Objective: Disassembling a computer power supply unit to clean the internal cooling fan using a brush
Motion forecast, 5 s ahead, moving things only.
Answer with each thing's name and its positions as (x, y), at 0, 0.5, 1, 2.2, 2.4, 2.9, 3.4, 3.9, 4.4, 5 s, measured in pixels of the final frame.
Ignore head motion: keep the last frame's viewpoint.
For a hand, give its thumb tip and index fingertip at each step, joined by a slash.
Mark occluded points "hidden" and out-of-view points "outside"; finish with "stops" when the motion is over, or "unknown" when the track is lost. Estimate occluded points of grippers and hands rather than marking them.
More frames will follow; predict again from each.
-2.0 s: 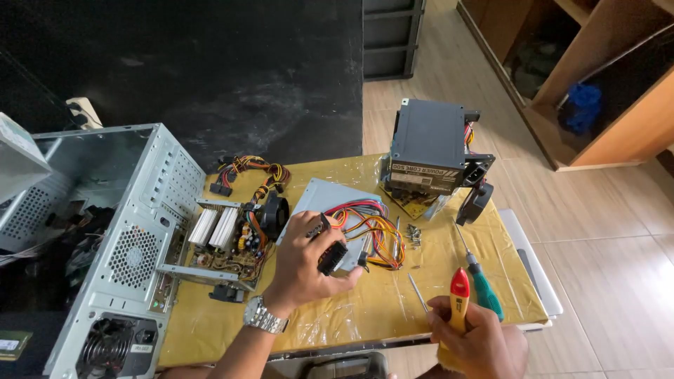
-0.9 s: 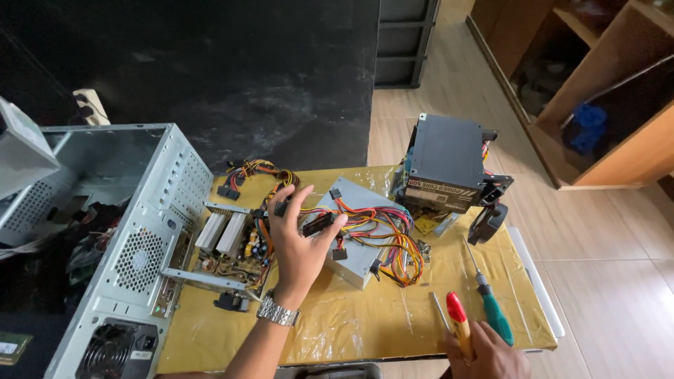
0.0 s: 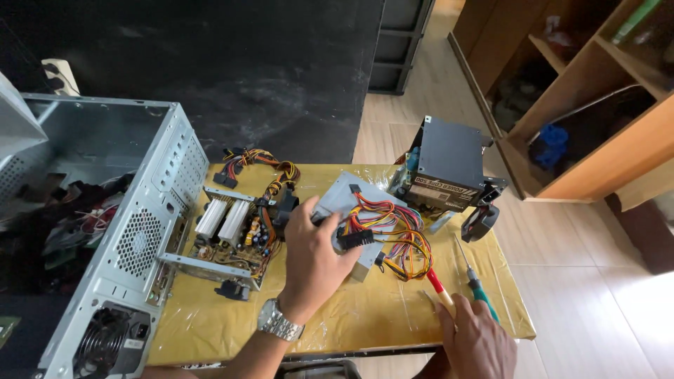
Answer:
closed grey power supply with cables: (356, 219) (352, 229) (347, 227) (358, 233) (346, 227) (350, 228) (348, 226) (345, 226) stops
left hand: (362, 244)/(340, 215) (319, 200)/(329, 200) (332, 177)/(346, 169) (356, 220)/(322, 157) (370, 219)/(355, 186) (367, 196)/(361, 179) (377, 193)/(371, 191) (383, 219)/(367, 186) (380, 190)/(372, 182) (389, 191)/(380, 189)
right hand: (437, 307)/(454, 302) (434, 281)/(456, 268) (418, 276)/(443, 251) (387, 215)/(398, 204) (385, 213)/(396, 199) (374, 220)/(395, 195) (394, 229)/(401, 206) (385, 225)/(394, 202) (385, 227)/(392, 203) (464, 210)/(515, 164)

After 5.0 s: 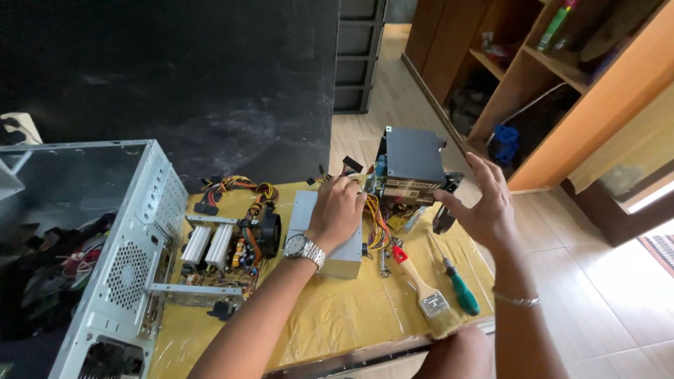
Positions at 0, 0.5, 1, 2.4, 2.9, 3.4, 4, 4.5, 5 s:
black power supply base with circuit board: (416, 186) (415, 186) (419, 176) (283, 328) (289, 331) (281, 340) (277, 356) (283, 357) (286, 347)
black metal power supply cover: (413, 160) (413, 161) (421, 149) (278, 325) (283, 326) (270, 334) (271, 349) (275, 352) (280, 342)
red-bladed cooling fan: (444, 218) (460, 213) (463, 185) (378, 341) (363, 308) (349, 300) (346, 314) (352, 319) (352, 319)
left hand: (366, 193)/(358, 193) (404, 154)/(370, 168) (413, 142)/(382, 152) unknown
right hand: (433, 200)/(468, 155) (442, 203)/(455, 169) (464, 187)/(468, 163) outside/(336, 365) (356, 353)/(347, 339) (339, 328)/(347, 314) (343, 346)/(350, 317) (427, 224)/(408, 209) (424, 215)/(425, 163)

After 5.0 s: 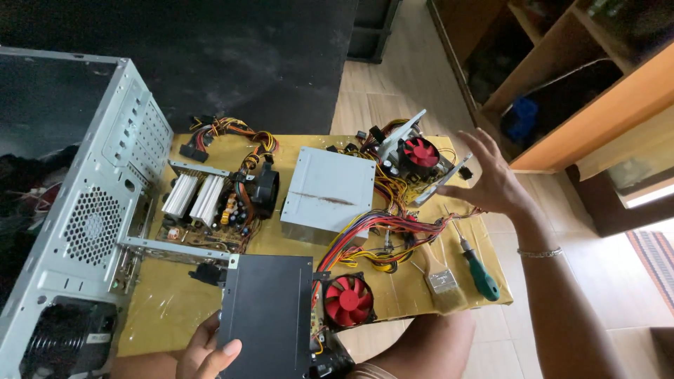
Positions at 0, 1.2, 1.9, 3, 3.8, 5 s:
closed grey power supply with cables: (330, 195) (330, 195) (330, 195) (330, 195) (332, 182) (348, 168)
open grey power supply with yellow board and red fan: (420, 161) (433, 145) (368, 96) (193, 191) stops
left hand: (228, 342)/(221, 311) (234, 331)/(237, 302) (236, 325)/(241, 297) (240, 334)/(240, 302) (234, 335)/(234, 303) (236, 332)/(233, 302)
right hand: (443, 196)/(456, 137) (451, 179)/(468, 149) (391, 166)/(414, 106) (276, 233)/(266, 144) (318, 200)/(308, 141) (342, 177)/(337, 124)

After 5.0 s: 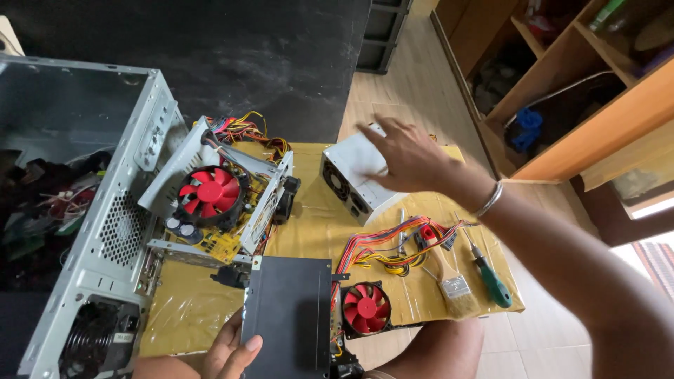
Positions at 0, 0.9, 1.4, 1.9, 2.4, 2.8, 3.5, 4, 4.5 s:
black power supply base with circuit board: (295, 320) (289, 316) (281, 316) (288, 319) (291, 317) (298, 317) (305, 312) stops
black metal power supply cover: (289, 316) (284, 311) (276, 312) (284, 314) (285, 311) (292, 311) (300, 305) (298, 302) (305, 301)
red-bladed cooling fan: (365, 307) (365, 307) (365, 307) (365, 307) (365, 307) (365, 307) (365, 307) (372, 302) (389, 297)
left hand: (253, 337)/(249, 308) (249, 330)/(251, 306) (240, 328)/(248, 303) (251, 329)/(260, 301) (252, 331)/(259, 300) (261, 326)/(260, 299) (266, 320)/(265, 291) (275, 336)/(251, 300) (280, 338)/(268, 301)
right hand: (359, 185)/(354, 134) (331, 162)/(355, 128) (393, 145)/(402, 130) (464, 141)/(471, 142) (467, 143)/(479, 121) (370, 206)/(347, 147) (367, 194)/(365, 149) (374, 327)/(377, 304) (405, 321)/(405, 302)

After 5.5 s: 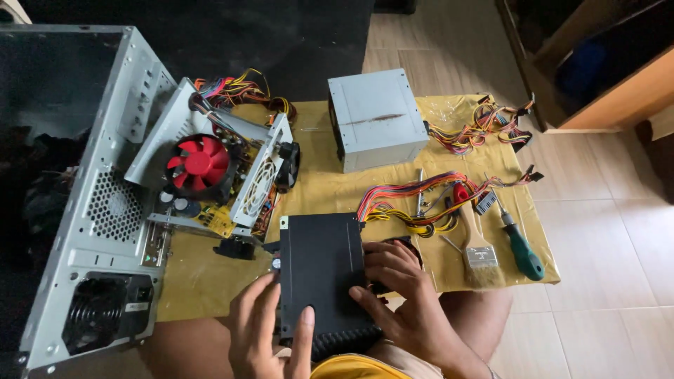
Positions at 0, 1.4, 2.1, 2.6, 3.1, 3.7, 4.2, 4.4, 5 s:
black power supply base with circuit board: (323, 284) (320, 269) (324, 255) (328, 262) (321, 275) (322, 271) (328, 264) (330, 262) (328, 258)
black metal power supply cover: (321, 274) (386, 100) stops
red-bladed cooling fan: (400, 258) (388, 250) (398, 255) (400, 254) (404, 259) (405, 259) (408, 253) (409, 257) (418, 254)
left hand: (304, 309)/(280, 282) (317, 311)/(288, 267) (290, 302)/(275, 254) (273, 293)/(278, 260) (292, 287)/(280, 253) (305, 284)/(286, 247) (308, 276)/(289, 241) (310, 272)/(290, 237) (313, 270)/(292, 236)
right hand: (354, 288)/(361, 283) (405, 167)/(406, 155) (403, 290)/(411, 265) (392, 285)/(410, 265) (393, 289)/(414, 271) (395, 289)/(413, 271) (397, 282)/(414, 266) (397, 287)/(414, 274) (402, 283)/(412, 276)

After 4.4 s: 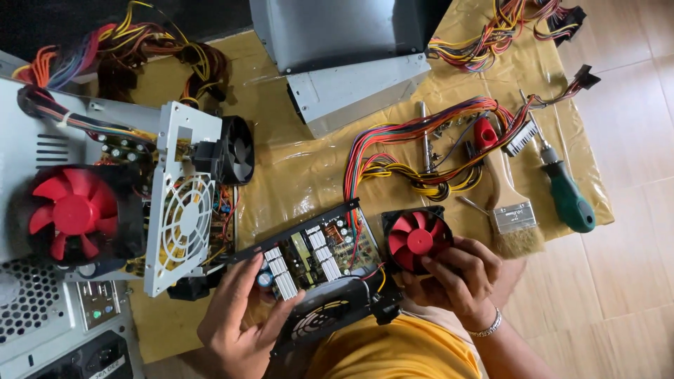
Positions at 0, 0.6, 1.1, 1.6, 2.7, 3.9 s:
black power supply base with circuit board: (318, 274) (314, 269) (313, 267) (314, 272) (283, 315) (283, 315)
red-bladed cooling fan: (418, 240) (429, 233) (423, 236) (423, 236) (431, 250) (345, 286)
left hand: (295, 292)/(257, 260) (298, 289)/(260, 257) (298, 296)/(258, 257) (298, 294)/(259, 261) (356, 371)/(338, 321) (304, 299)/(334, 223)
right hand: (407, 275)/(427, 259) (413, 267)/(425, 260) (381, 324)/(404, 273) (377, 323)/(404, 280) (411, 280)/(446, 234) (384, 378)/(398, 364)

